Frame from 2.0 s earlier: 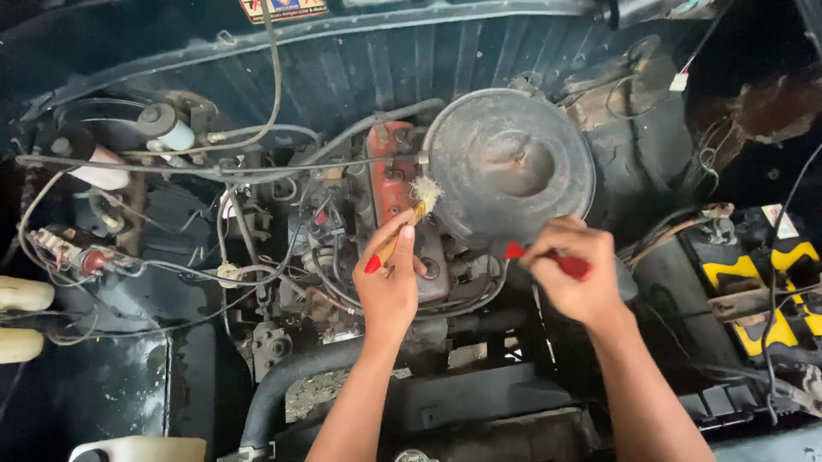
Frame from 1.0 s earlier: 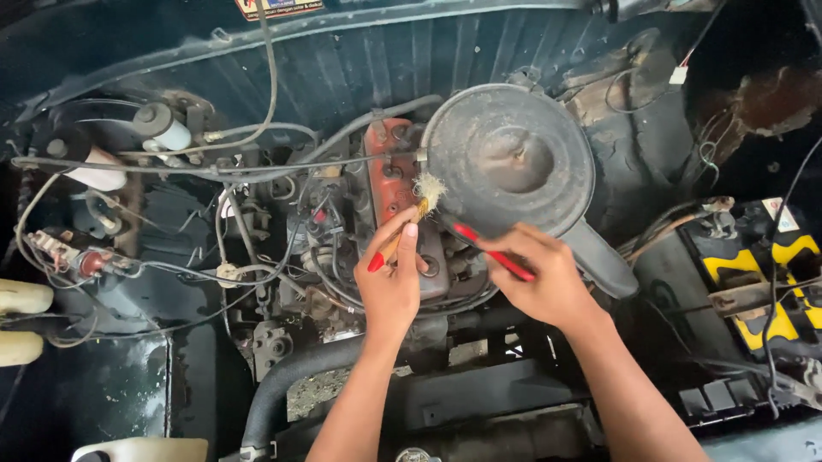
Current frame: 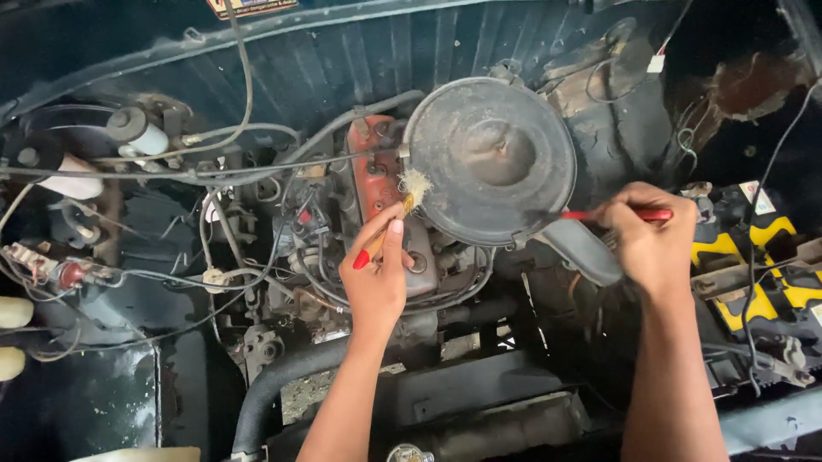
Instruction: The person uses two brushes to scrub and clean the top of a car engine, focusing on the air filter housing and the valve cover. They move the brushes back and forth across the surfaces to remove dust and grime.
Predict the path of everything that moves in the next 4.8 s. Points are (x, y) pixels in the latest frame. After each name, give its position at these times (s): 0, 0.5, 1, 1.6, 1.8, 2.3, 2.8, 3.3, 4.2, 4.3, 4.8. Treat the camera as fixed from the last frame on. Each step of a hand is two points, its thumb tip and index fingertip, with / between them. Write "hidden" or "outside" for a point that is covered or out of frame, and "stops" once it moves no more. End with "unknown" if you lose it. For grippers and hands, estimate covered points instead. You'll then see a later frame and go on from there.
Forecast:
wooden brush with pale bristles and red tip: (390, 222) (403, 224) (407, 226) (414, 227) (414, 226) (415, 227) (418, 227) (423, 227) (420, 233) (425, 233) (491, 264)
red-handled brush with black bristles: (600, 216) (584, 233) (553, 237) (587, 233) (590, 219) (578, 230) (564, 238) (580, 210) (526, 210) (507, 222) (552, 204)
left hand: (395, 224)/(403, 208) (406, 228)/(415, 212) (413, 229)/(418, 209) (418, 233)/(426, 214) (418, 233)/(427, 215) (420, 233)/(428, 215) (421, 231)/(430, 214) (431, 234)/(440, 216) (430, 240)/(436, 218) (432, 245)/(438, 220) (487, 282)/(507, 265)
right hand: (608, 214)/(593, 219) (590, 234)/(578, 240) (557, 233)/(544, 234) (591, 232)/(582, 241) (594, 217)/(586, 232) (582, 229)/(570, 239) (558, 228)/(547, 245) (586, 207)/(566, 207) (530, 224)/(519, 217) (510, 233)/(502, 228) (554, 216)/(543, 209)

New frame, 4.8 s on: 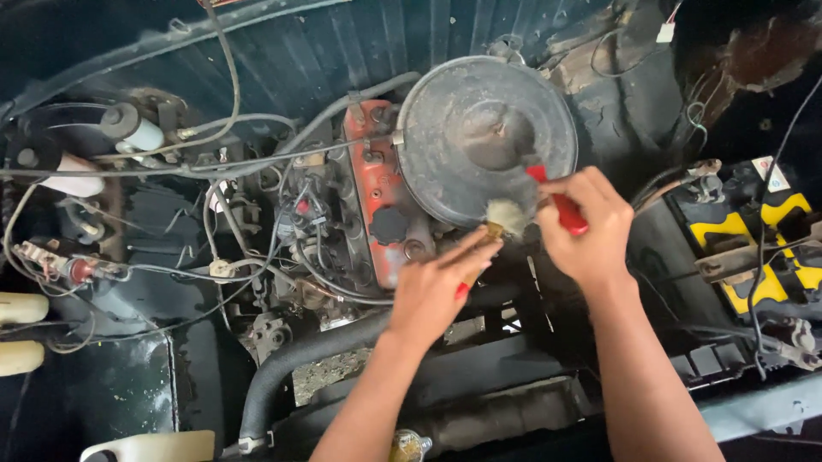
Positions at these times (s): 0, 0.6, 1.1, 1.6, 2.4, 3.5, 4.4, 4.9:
wooden brush with pale bristles and red tip: (487, 250) (419, 224) (424, 217) (423, 216) (417, 217) (438, 223) (413, 218) (410, 216)
red-handled brush with black bristles: (547, 187) (506, 199) (494, 191) (477, 209) (472, 206) (495, 194) (485, 206) (492, 211)
left hand: (483, 268)/(502, 251) (428, 223)/(423, 198) (430, 226)/(430, 206) (416, 219)/(421, 203) (415, 217)/(419, 203) (445, 238)/(455, 219) (410, 225)/(401, 216) (406, 220)/(398, 216)
right hand: (550, 200)/(538, 192) (551, 184)/(518, 193) (490, 204)/(483, 200) (481, 214)/(471, 217) (476, 215)/(467, 217) (509, 192)/(491, 203) (504, 199)/(483, 212) (507, 213)/(487, 224)

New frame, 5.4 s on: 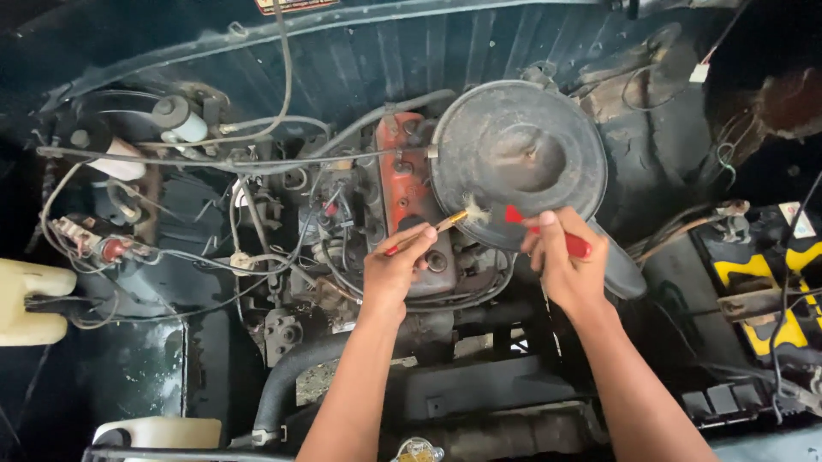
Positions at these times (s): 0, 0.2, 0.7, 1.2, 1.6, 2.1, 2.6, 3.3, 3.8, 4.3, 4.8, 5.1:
wooden brush with pale bristles and red tip: (438, 228) (439, 229) (438, 230) (434, 228) (439, 227) (443, 227) (441, 224) (445, 225) (450, 225) (454, 224) stops
red-handled brush with black bristles: (529, 223) (545, 210) (517, 224) (522, 216) (492, 244) (515, 213) (498, 223) (513, 215) (529, 220) (509, 233) (539, 213) (517, 232)
left hand: (433, 233)/(424, 228) (441, 235)/(429, 226) (431, 236)/(426, 227) (430, 231)/(425, 228) (436, 232)/(434, 236) (431, 231)/(434, 238) (437, 236)/(438, 240) (442, 234)/(434, 238) (445, 236)/(441, 236) (453, 236)/(449, 236) stops
right hand: (549, 213)/(525, 230) (576, 215)/(544, 224) (536, 215)/(511, 229) (548, 208)/(522, 218) (488, 261)/(481, 254) (516, 225)/(501, 224) (498, 236)/(486, 241) (519, 240)/(502, 233) (537, 224)/(521, 231) (514, 236)/(498, 243) (549, 223)/(527, 229) (520, 239)/(505, 240)

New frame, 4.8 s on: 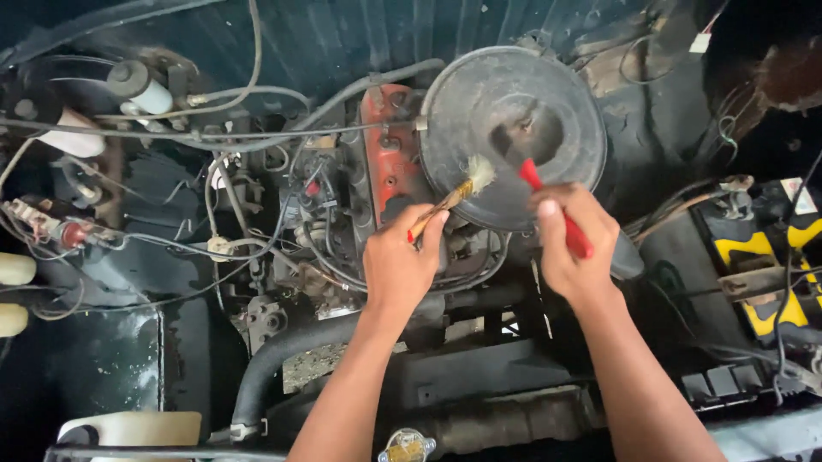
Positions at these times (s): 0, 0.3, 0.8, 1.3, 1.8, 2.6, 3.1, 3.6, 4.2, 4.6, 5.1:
wooden brush with pale bristles and red tip: (450, 201) (452, 203) (453, 200) (454, 200) (429, 176) (488, 215) (328, 205) (358, 228) (355, 233) (372, 233) (378, 247)
red-handled brush with black bristles: (541, 189) (516, 210) (547, 185) (539, 200) (545, 196) (599, 192) (452, 263) (433, 257) (424, 288) (425, 294) (437, 283)
left hand: (446, 217)/(438, 215) (447, 218)/(441, 218) (445, 217)/(440, 222) (446, 221)/(439, 210) (420, 200)/(421, 202) (471, 237)/(486, 212) (315, 205)/(310, 199) (355, 236)/(356, 224) (348, 234)/(351, 223) (364, 241)/(373, 227) (382, 250)/(379, 244)
right hand: (551, 199)/(528, 207) (520, 218)/(504, 219) (560, 200)/(534, 197) (546, 201)/(525, 209) (561, 182)/(541, 204) (616, 177)/(615, 222) (448, 273)/(437, 264) (432, 270)/(423, 263) (435, 296)/(411, 305) (436, 305)/(419, 314) (444, 296)/(434, 305)

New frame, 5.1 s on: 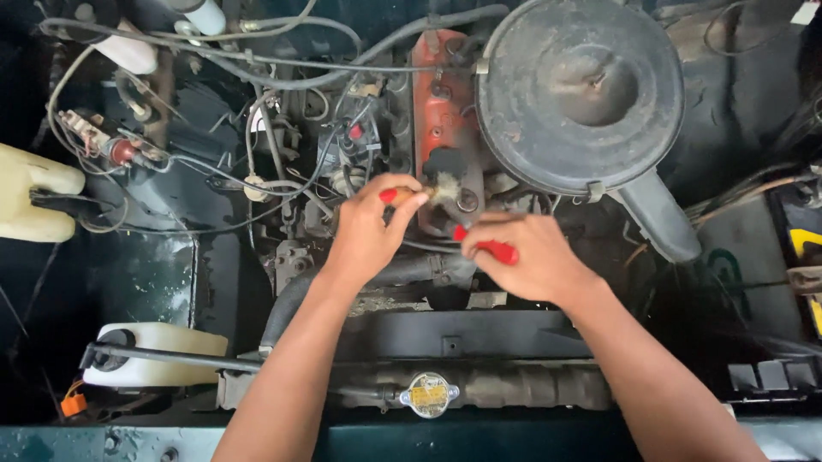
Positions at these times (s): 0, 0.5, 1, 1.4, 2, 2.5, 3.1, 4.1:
wooden brush with pale bristles and red tip: (419, 194) (421, 195) (447, 220) (457, 225) (396, 191) (406, 192) (413, 199) (417, 200)
red-handled brush with black bristles: (474, 240) (503, 224) (516, 210) (513, 203) (494, 203) (508, 226) (487, 220) (497, 221)
left hand: (423, 197)/(420, 192) (423, 200)/(427, 191) (444, 233)/(459, 222) (452, 231)/(466, 224) (396, 201)/(402, 195) (410, 194)/(415, 190) (420, 201)/(421, 199) (417, 201)/(426, 196)
right hand: (479, 255)/(468, 262) (500, 236)/(501, 242) (515, 217)/(506, 222) (506, 208)/(499, 207) (487, 205)/(477, 197) (508, 223)/(508, 232) (481, 220)/(469, 225) (495, 226)/(479, 233)

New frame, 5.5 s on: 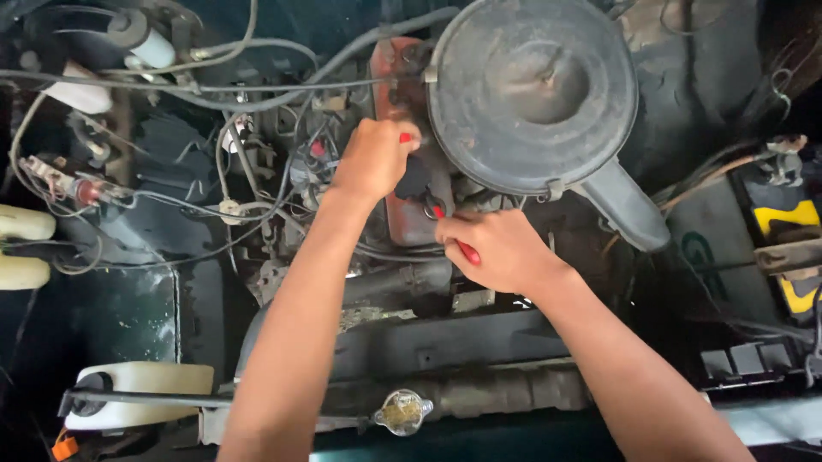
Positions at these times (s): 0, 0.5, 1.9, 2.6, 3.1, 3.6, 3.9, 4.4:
wooden brush with pale bristles and red tip: (411, 135) (416, 134) (424, 124) (404, 119) (364, 173) (381, 170) stops
red-handled brush with black bristles: (450, 228) (452, 228) (451, 231) (449, 231) (457, 215) (453, 241) (455, 225) (461, 245)
left hand: (414, 145)/(417, 144) (410, 150)/(408, 150) (416, 139)/(417, 138) (411, 125)/(413, 127) (365, 178)/(373, 166) (387, 181)/(391, 168) (390, 178)/(395, 166) (394, 182)/(399, 172)
right hand: (455, 238)/(458, 249) (459, 239)/(457, 246) (456, 243)/(444, 242) (454, 242)/(449, 244) (463, 229)/(461, 217) (457, 243)/(457, 237) (453, 238)/(453, 229) (461, 251)/(473, 235)

